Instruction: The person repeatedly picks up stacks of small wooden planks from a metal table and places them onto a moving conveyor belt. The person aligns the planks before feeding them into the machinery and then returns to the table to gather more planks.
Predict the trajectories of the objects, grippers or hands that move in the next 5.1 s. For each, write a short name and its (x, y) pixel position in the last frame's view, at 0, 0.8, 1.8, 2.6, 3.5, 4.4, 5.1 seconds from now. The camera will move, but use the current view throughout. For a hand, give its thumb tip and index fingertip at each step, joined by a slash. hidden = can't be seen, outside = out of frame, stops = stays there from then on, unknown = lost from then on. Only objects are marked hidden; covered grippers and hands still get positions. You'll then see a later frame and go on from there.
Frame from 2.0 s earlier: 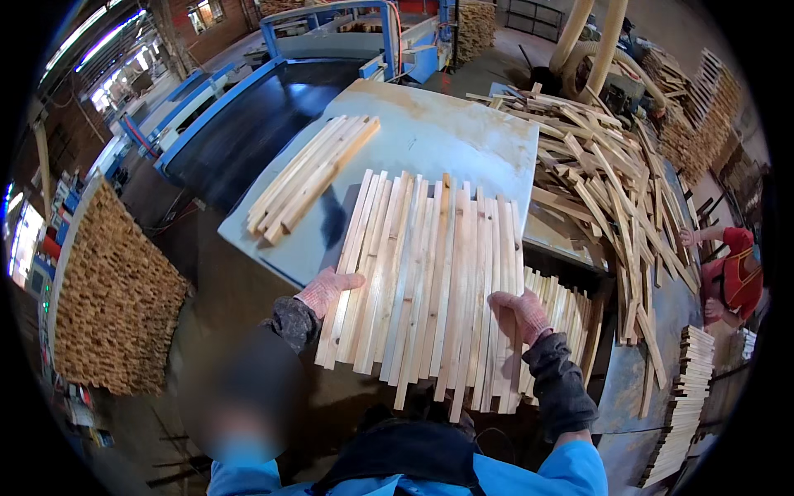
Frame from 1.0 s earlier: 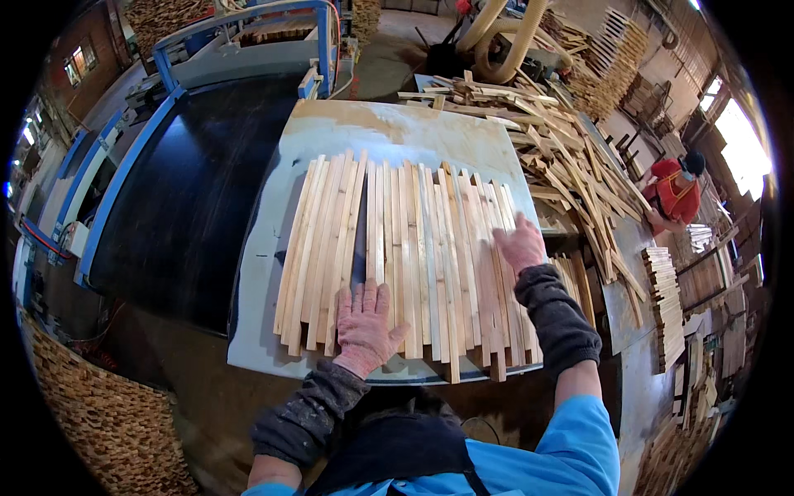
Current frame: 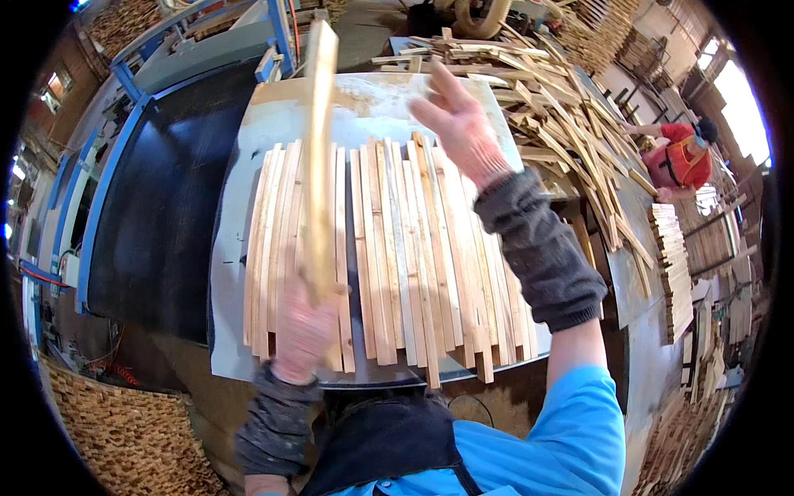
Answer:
wide bunch of wooden planks: (434, 254) (371, 244) (145, 243) hidden hidden hidden hidden
small bunch of wooden planks: (279, 242) (256, 244) (90, 247) hidden hidden hidden hidden
single wooden plank: (320, 186) (226, 227) (92, 251) (388, 479) outside outside hidden
left hand: (333, 292)/(324, 265) (223, 289)/(229, 265) (95, 296)/(99, 279) (297, 465)/(320, 445) (419, 438)/(419, 435) (395, 460)/(398, 453) (439, 405)/(435, 399)
right hand: (410, 105)/(435, 68) (445, 242)/(467, 254) (157, 240)/(173, 241) (354, 484)/(366, 472) outside outside (418, 493)/(414, 494)

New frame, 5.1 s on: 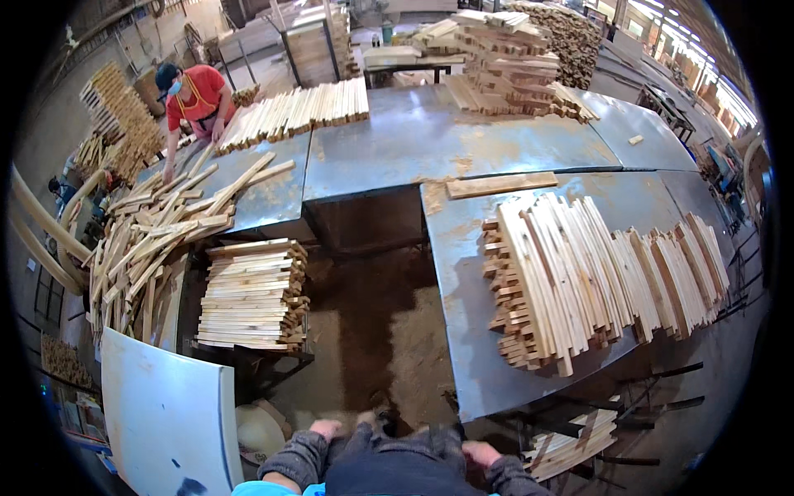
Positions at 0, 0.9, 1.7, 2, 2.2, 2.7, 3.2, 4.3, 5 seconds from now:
wide bunch of wooden planks: (333, 103) (333, 103) (333, 103) (333, 103) (333, 103) (336, 103) (351, 124) (363, 172) (314, 186)
left hand: (341, 430)/(340, 429) (307, 288)/(306, 290) (307, 158)/(295, 166) (301, 141)/(289, 151) (296, 138)/(286, 148) (318, 121)/(302, 124) (327, 150)/(317, 155) (327, 182)/(328, 186) (288, 214)/(282, 213)
right hand: (462, 449)/(463, 453) (399, 249)/(404, 248) (370, 157)/(377, 161) (369, 126)/(379, 126) (368, 115)/(379, 114) (368, 105)/(380, 103) (393, 131)/(401, 137) (410, 197)/(408, 205) (400, 184)/(399, 189)

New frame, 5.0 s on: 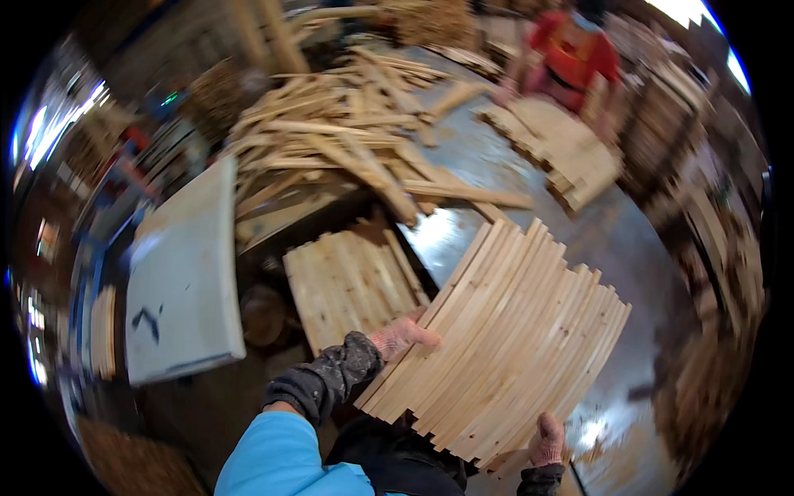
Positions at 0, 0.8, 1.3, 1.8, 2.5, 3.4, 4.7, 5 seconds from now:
wide bunch of wooden planks: (499, 341) (220, 341) (192, 318) (157, 312) (156, 312) (144, 315) (125, 248) (125, 248)
left hand: (438, 342)/(447, 314) (170, 364)/(179, 357) (150, 326)/(148, 327) (129, 329)/(122, 328) (133, 335)/(131, 319) (134, 337)/(130, 321) (93, 354)/(85, 347) (92, 338)/(87, 332)
right hand: (545, 421)/(544, 414) (249, 347)/(256, 340) (195, 318)/(199, 303) (145, 317)/(151, 305) (134, 317)/(138, 294) (132, 308)/(135, 290) (141, 323)/(140, 305) (140, 346)/(139, 331)

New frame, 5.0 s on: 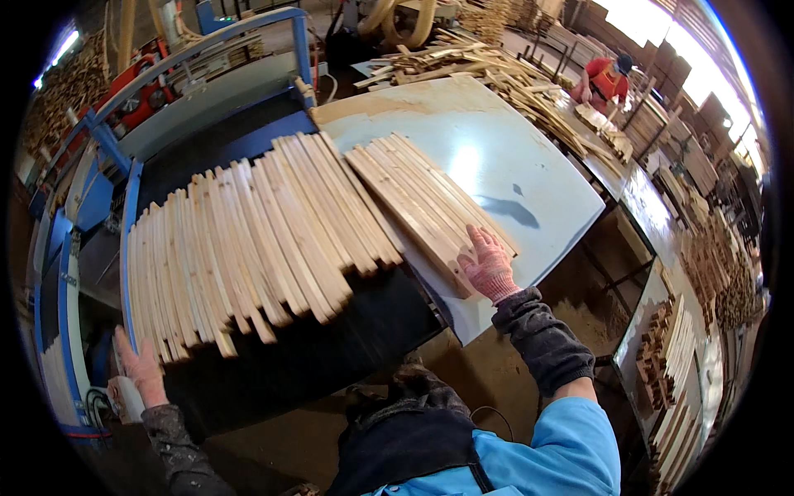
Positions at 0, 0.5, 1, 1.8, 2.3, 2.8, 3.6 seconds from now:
small bunch of wooden planks: (428, 211) (425, 215) (422, 222) (450, 216) stops
single wooden plank: hidden hidden (401, 230) (462, 285) (581, 428) (528, 488) (547, 482)
left hand: (142, 337)/(121, 324) (334, 182)/(321, 164) (351, 153)/(338, 151) (492, 298)/(485, 285) (564, 429)/(576, 399) (447, 426)/(442, 421) (506, 433)/(503, 436)
right hand: (463, 259)/(473, 227) (487, 291)/(490, 259) (485, 296)/(491, 264) (489, 398)/(493, 368) (553, 425)/(547, 423) (522, 474)/(517, 477) (525, 471)/(527, 471)

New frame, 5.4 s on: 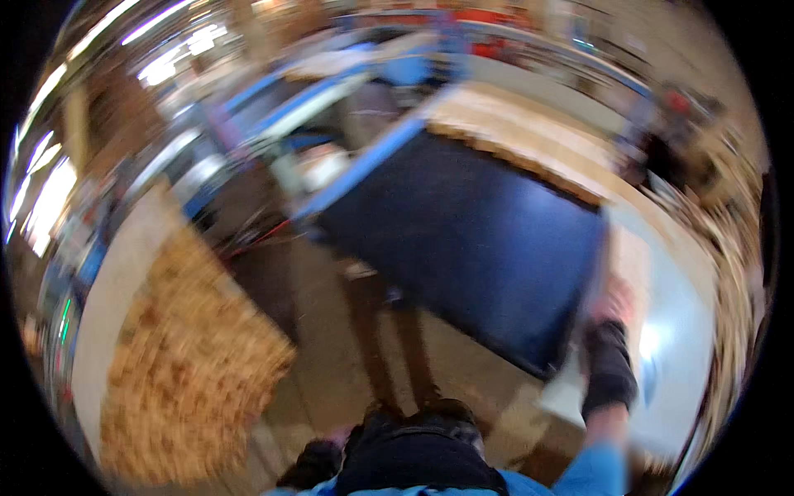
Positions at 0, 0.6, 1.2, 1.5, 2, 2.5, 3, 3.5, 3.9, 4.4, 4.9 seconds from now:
small bunch of wooden planks: (624, 279) (583, 307) stops
wide bunch of wooden planks: hidden (156, 252) (156, 252) (156, 252) (157, 263) (159, 269) (164, 297) (181, 299) (189, 308) (179, 311) (183, 285)
left hand: (357, 426)/(359, 424) (346, 436)/(345, 436) (166, 372)/(148, 369) (148, 350)/(129, 355) (149, 344)/(130, 357) (145, 344)/(131, 358) (161, 379)/(145, 390) (124, 355)/(136, 350) (142, 361)/(152, 359) (150, 377)/(151, 370) (146, 373)/(144, 361)
right hand: (614, 277)/(618, 275) (540, 265)/(547, 234) (252, 287)/(254, 254) (211, 236)/(218, 216) (185, 228)/(195, 229) (178, 231)/(196, 232) (193, 252)/(210, 250) (191, 234)/(196, 238) (200, 255)/(206, 245) (203, 280)/(202, 247) (208, 285)/(210, 233)

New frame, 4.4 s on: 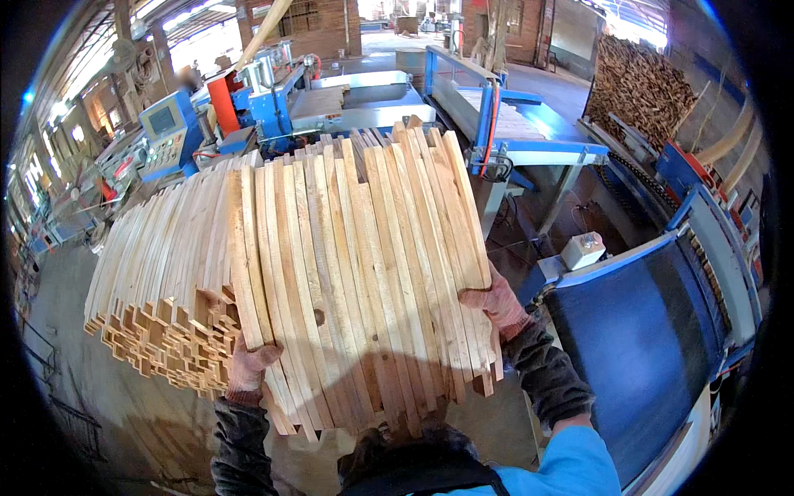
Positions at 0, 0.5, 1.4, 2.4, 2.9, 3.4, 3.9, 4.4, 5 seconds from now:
wide bunch of wooden planks: (360, 283) (385, 259) (591, 359) (604, 291) (604, 295) (613, 320) stops
wide bunch of wooden planks: (192, 242) (192, 242) (192, 242) (192, 242) (192, 242) (192, 242) (192, 242) (185, 244) (207, 225)
left hand: (276, 346)/(269, 322) (251, 312)/(253, 293) (554, 312)/(552, 303) (564, 275)/(563, 267) (570, 338)/(581, 308) (577, 361)/(586, 336) (300, 372)/(273, 352) (156, 313)/(143, 308) (167, 307)/(162, 305)
right hand: (463, 299)/(466, 252) (490, 322)/(513, 260) (612, 419)/(624, 414) (615, 344)/(621, 355) (618, 355)/(620, 365) (628, 370)/(640, 359) (473, 348)/(481, 315) (260, 294)/(266, 235) (269, 268)/(279, 218)

